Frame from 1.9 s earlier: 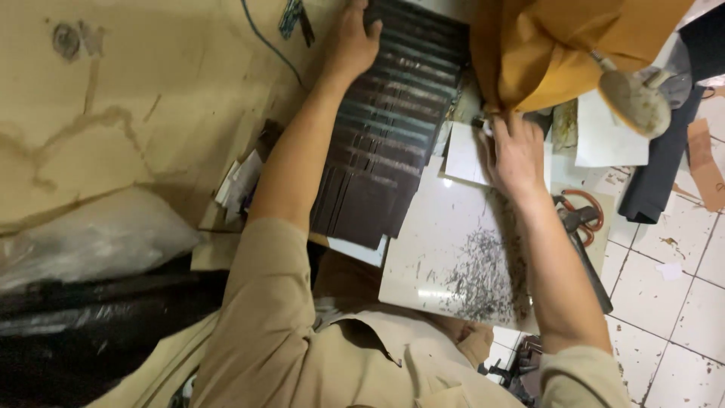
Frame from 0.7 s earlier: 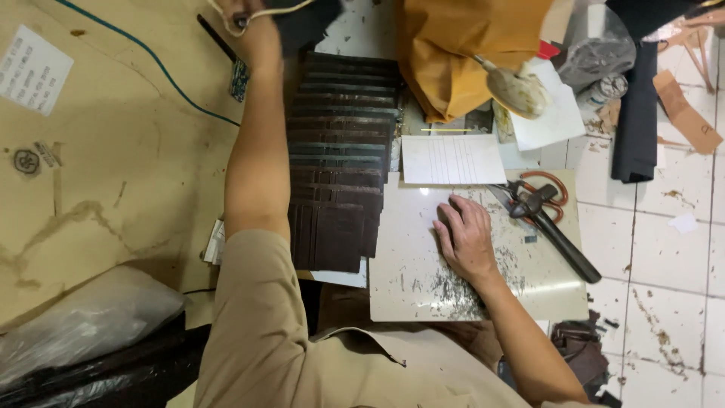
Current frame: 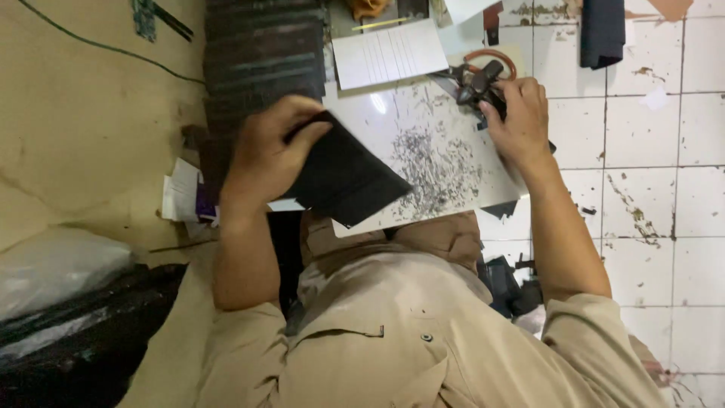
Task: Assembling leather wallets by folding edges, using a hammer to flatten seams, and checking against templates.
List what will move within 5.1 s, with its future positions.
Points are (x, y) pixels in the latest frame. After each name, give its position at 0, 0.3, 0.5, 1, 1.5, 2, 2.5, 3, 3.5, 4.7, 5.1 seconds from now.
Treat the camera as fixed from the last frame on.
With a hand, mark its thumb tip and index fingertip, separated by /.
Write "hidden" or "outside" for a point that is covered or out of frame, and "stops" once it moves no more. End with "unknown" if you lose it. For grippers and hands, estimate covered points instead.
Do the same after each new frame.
dark navy leather wallet panel: (340, 172) (376, 178) (374, 175) (374, 175) (372, 175) (371, 176) (379, 178) (403, 176) (400, 182) stops
black-handled hammer: (506, 108) (510, 109) (470, 139) (436, 165) (432, 181) (435, 196) (507, 120) (504, 100) (509, 106) stops
left hand: (329, 125)/(327, 109) (392, 144)/(393, 115) (390, 157)/(388, 130) (389, 160)/(388, 130) (387, 160)/(386, 130) (388, 160)/(386, 131) (393, 162)/(380, 115) (371, 149)/(362, 147) (376, 159)/(355, 137) (372, 168)/(360, 144) (380, 171)/(368, 131)
right hand: (482, 105)/(497, 87) (491, 107)/(497, 90) (457, 135)/(454, 126) (429, 163)/(419, 145) (422, 179)/(414, 163) (424, 195)/(417, 179) (479, 114)/(490, 93) (473, 85)/(486, 76) (368, 138)/(369, 135) (367, 137)/(361, 129) (374, 143)/(375, 139)

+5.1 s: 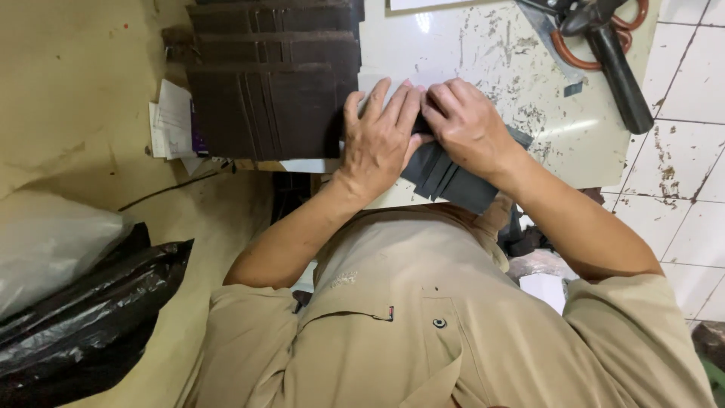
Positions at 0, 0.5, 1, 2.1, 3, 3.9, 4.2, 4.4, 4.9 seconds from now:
dark navy leather wallet panel: (446, 154) (447, 154) (448, 155) (450, 158) (448, 160) (450, 159) (451, 159) (451, 159) (432, 147)
left hand: (423, 138)/(420, 88) (432, 136)/(425, 96) (436, 136)/(431, 102) (457, 148)/(457, 116) (478, 164)/(481, 128) (491, 172)/(503, 139) (496, 177)/(515, 147) (497, 177)/(516, 151) (442, 150)/(434, 107)
right hand: (425, 104)/(427, 99) (436, 117)/(432, 108) (460, 115)/(446, 112) (483, 130)/(474, 123) (501, 149)/(492, 138) (514, 167)/(511, 149) (523, 169)/(520, 156) (530, 177)/(527, 160) (498, 188)/(492, 174)

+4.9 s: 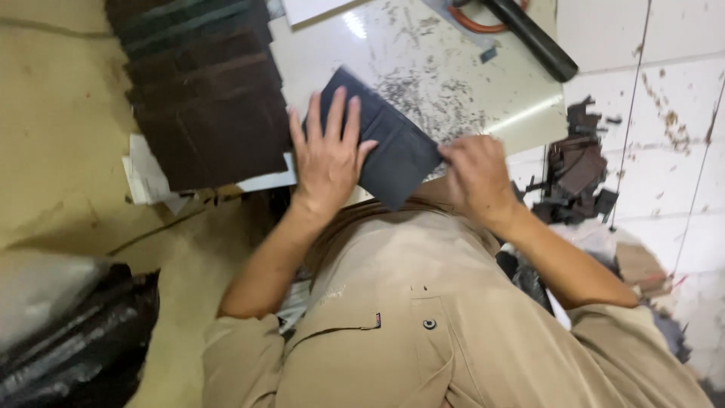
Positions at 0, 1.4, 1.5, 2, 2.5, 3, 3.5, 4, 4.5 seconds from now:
dark navy leather wallet panel: (373, 138) (331, 124) (330, 125) (335, 123) (335, 121) (335, 120) (319, 130) stops
black-handled hammer: (528, 27) (418, 63) (406, 76) (402, 101) (400, 119) (383, 146) (382, 156) (379, 170) (365, 189)
left hand: (378, 139)/(357, 100) (363, 99)/(363, 62) (362, 97)/(363, 60) (363, 97)/(364, 61) (362, 96)/(362, 59) (362, 96)/(362, 61) (366, 127)/(350, 122) (377, 155)/(358, 146) (380, 174)/(358, 146)
right hand: (452, 165)/(442, 153) (412, 67)/(403, 38) (393, 79)/(386, 51) (401, 103)/(394, 92) (405, 115)/(402, 110) (394, 136)/(384, 113) (400, 148)/(394, 125) (412, 157)/(405, 134) (400, 167)/(389, 144)

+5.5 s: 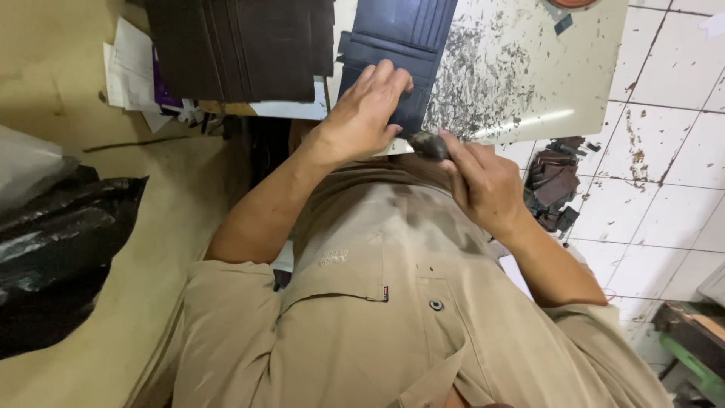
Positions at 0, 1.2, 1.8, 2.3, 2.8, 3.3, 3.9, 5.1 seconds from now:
dark navy leather wallet panel: (392, 54) (461, 81) (461, 67) (461, 67) (461, 67) (461, 67) (448, 76) (439, 93)
black-handled hammer: (450, 160) outside stops
white lined card template: hidden outside outside outside (481, 90) (504, 131) (572, 85) (445, 69)
left hand: (397, 127)/(406, 95) (393, 55)/(379, 52) outside (273, 64)/(266, 68) (403, 115)/(403, 108) (430, 142)/(422, 144) (423, 131)/(417, 30) (406, 116)/(406, 41)
right hand: (446, 163)/(442, 134) outside outside unknown

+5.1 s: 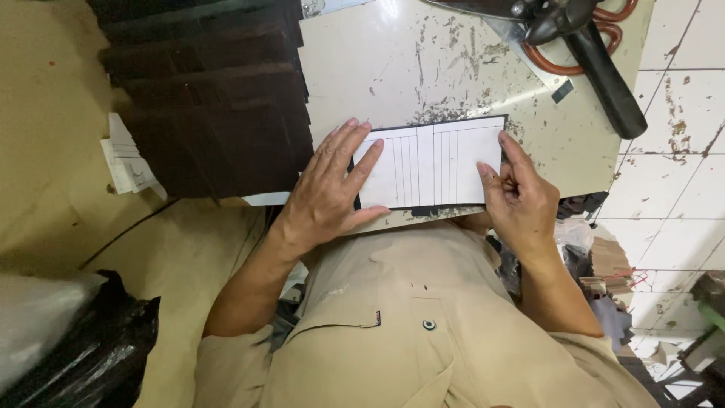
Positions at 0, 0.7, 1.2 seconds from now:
right hand: (486, 166)/(502, 139) (467, 175)/(490, 135) (465, 178)/(494, 137)

